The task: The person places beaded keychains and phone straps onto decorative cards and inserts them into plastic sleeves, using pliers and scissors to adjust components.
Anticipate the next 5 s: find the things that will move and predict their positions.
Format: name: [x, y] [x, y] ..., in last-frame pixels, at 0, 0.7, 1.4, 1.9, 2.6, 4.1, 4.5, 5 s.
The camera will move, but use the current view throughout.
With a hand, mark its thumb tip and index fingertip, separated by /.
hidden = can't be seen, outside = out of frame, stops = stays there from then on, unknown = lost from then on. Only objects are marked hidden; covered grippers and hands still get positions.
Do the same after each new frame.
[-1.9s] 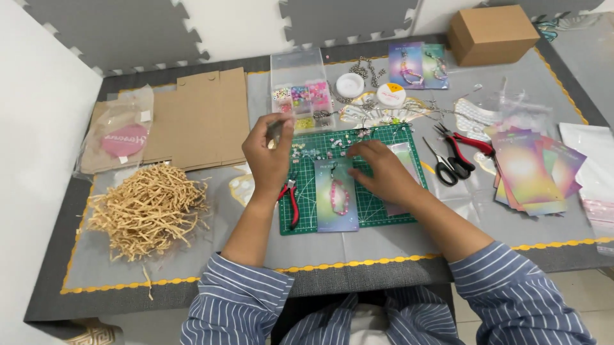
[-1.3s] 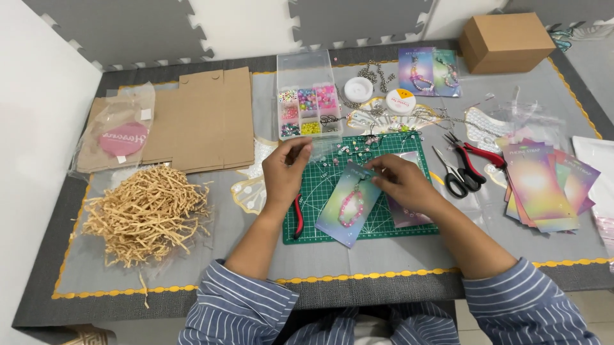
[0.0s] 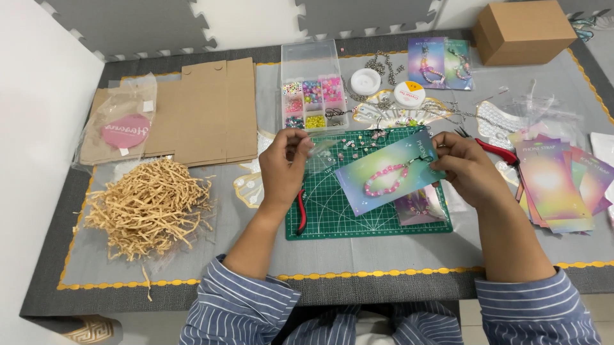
blue-green card with pink beaded strap: [390, 172] [402, 164] [390, 163] [391, 168] [387, 175] [376, 183] [372, 183] [341, 195]
clear plastic sleeve: [328, 153] [326, 209] [326, 217] [324, 220] [328, 222] [320, 221] [317, 221] [321, 204]
left hand: [310, 140]/[308, 137] [337, 162]/[332, 164] [351, 173]/[344, 175] [350, 174]/[345, 161] [346, 177]/[349, 159] [352, 182]/[360, 175] [353, 180]/[354, 178] [352, 176]/[353, 174]
right hand: [433, 165]/[437, 155] [443, 156]/[444, 144] [429, 158]/[432, 148] [430, 159]/[430, 149] [425, 161]/[423, 148] [413, 173]/[406, 158] [409, 174]/[402, 160] [380, 192]/[376, 180]

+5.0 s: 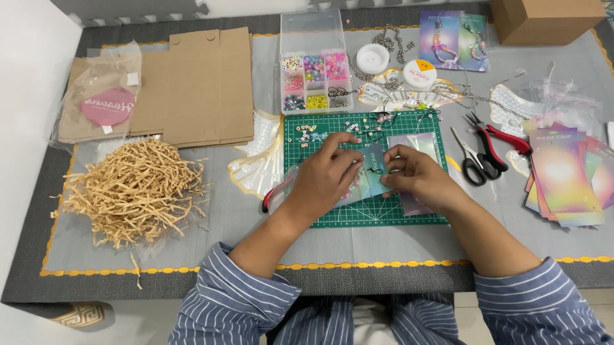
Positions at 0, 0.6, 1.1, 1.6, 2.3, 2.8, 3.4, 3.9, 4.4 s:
blue-green card with pink beaded strap: [345, 182] [322, 187] [325, 173] [355, 154] [379, 175] [365, 181] [362, 184] [370, 191] [366, 187]
clear plastic sleeve: [324, 192] [322, 187] [325, 173] [357, 154] [378, 171] [364, 178] [362, 182] [370, 185] [367, 181]
left hand: [359, 162]/[360, 160] [370, 168]/[369, 164] [383, 173]/[380, 165] [318, 136]/[305, 110] [364, 206]/[362, 168] [367, 194]/[359, 174] [365, 192]/[352, 163] [373, 187]/[365, 172] [370, 186]/[360, 162]
right hand: [386, 180]/[381, 167] [365, 191]/[360, 174] [363, 197]/[358, 171] [397, 173]/[392, 160] [405, 156]/[400, 136] [373, 196]/[376, 152] [374, 186]/[379, 146] [398, 156]/[394, 154] [390, 169]/[394, 141]

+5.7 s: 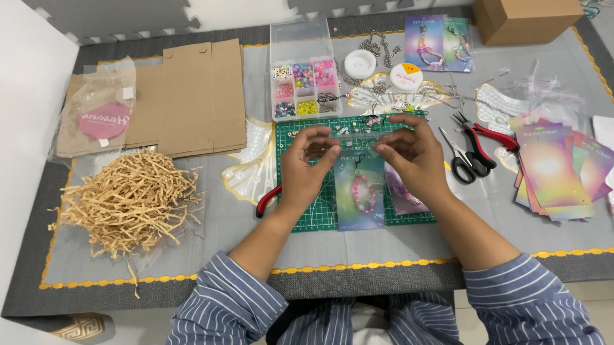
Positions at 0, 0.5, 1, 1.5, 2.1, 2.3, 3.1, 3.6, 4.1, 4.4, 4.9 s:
blue-green card with pink beaded strap: [360, 190] [362, 195] [363, 200] [364, 205] [364, 209] [363, 210] [357, 200] [359, 199] [358, 194] stops
clear plastic sleeve: [360, 185] [362, 193] [363, 199] [364, 204] [364, 208] [363, 209] [357, 197] [359, 196] [358, 189] [360, 185] [359, 190]
left hand: [341, 148]/[330, 131] [333, 159]/[341, 157] [348, 172]/[346, 151] [347, 177]/[346, 156] [343, 175]/[335, 152] [342, 175]/[333, 152] [331, 165]/[327, 150] [341, 175]/[333, 149] [339, 166]/[319, 136] [332, 161]/[329, 149] [344, 165]/[345, 148]
right hand: [378, 150]/[389, 123] [386, 166]/[388, 160] [373, 164]/[374, 158] [358, 173]/[356, 173] [351, 174]/[345, 179] [351, 174]/[343, 178] [493, 123]/[487, 126] [389, 177]/[391, 123] [383, 161]/[404, 153] [383, 158]/[391, 153] [382, 160]/[383, 142]

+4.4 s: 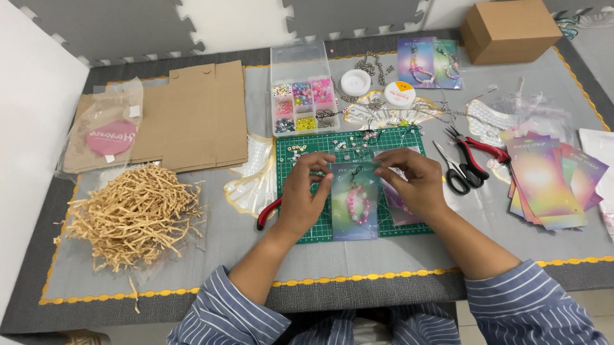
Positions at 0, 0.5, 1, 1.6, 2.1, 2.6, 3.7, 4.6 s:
sleeved purple card with beaded keychain: [401, 195] [401, 195] [401, 195] [401, 195] [401, 195] [401, 195] [401, 195] [412, 200]
left hand: [328, 174]/[324, 162] [338, 177]/[339, 161] [339, 180]/[335, 169] [338, 175]/[330, 149] [338, 173]/[342, 159] [340, 175]/[340, 163] [330, 171]/[327, 167] [344, 177]/[348, 156]
right hand: [376, 171]/[383, 166] [375, 173]/[375, 155] [377, 167]/[375, 155] [376, 171]/[374, 149] [371, 173]/[372, 148] [373, 171]/[372, 156] [372, 185]/[375, 170] [411, 172]/[407, 149]

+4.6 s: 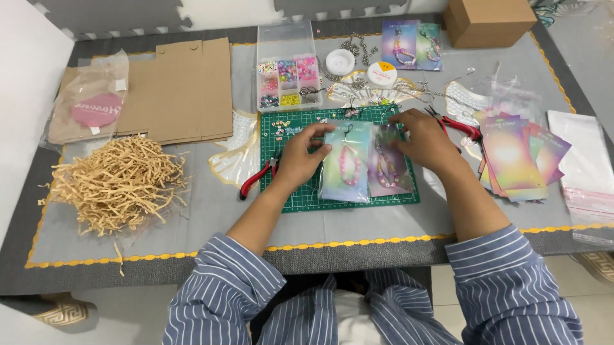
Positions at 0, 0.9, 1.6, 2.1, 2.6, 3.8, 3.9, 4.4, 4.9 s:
blue-green card with pink beaded strap: [346, 162] [329, 151] [327, 147] [332, 151] [362, 167] [356, 171] stops
clear plastic sleeve: [346, 162] [329, 151] [327, 147] [332, 151] [362, 167] [356, 171] stops
sleeved purple card with beaded keychain: [390, 161] [373, 153] [372, 144] [375, 148] [414, 152] [394, 170] stops
left hand: [328, 147]/[333, 126] [313, 157]/[316, 116] [312, 157]/[313, 114] [316, 162]/[321, 121] [345, 176]/[344, 135] [333, 178]/[338, 149] [332, 176]/[338, 148] [273, 126]/[277, 110] [289, 193]/[256, 170]
right hand: [394, 143]/[390, 122] [384, 132]/[383, 107] [391, 123]/[403, 102] [388, 126]/[397, 104] [422, 127]/[422, 110] [398, 149]/[406, 132] [397, 149]/[405, 131] [396, 124]/[402, 113] [430, 154]/[438, 142]

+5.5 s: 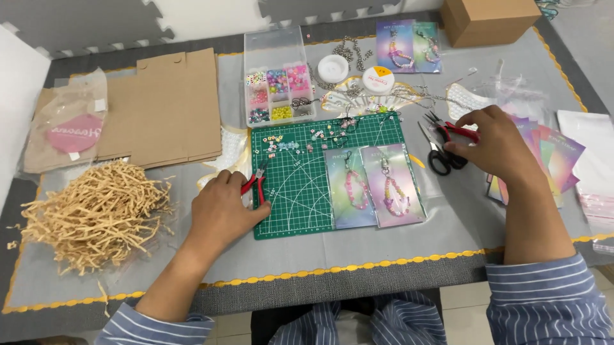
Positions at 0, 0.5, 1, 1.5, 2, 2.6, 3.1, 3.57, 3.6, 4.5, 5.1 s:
red and black long-nose pliers: [449, 131] [448, 118] [444, 106] [436, 115] [448, 121] stops
left hand: [267, 204]/[243, 190] [270, 204]/[250, 185] [272, 207]/[253, 186] [278, 201]/[250, 182] [276, 198]/[253, 177] [293, 157]/[283, 138] [307, 117]/[305, 101] [268, 97]/[262, 79] [263, 95]/[256, 76] [242, 101]/[243, 88] [247, 92]/[245, 79]
right hand: [450, 148]/[458, 126] [448, 140]/[460, 126] [448, 128]/[455, 112] [434, 135]/[446, 117] [404, 120]/[398, 117] [397, 124]/[396, 120] [376, 95]/[370, 92] [370, 105]/[365, 101] [370, 105]/[365, 102] [302, 78]/[299, 73] [258, 82]/[250, 76]

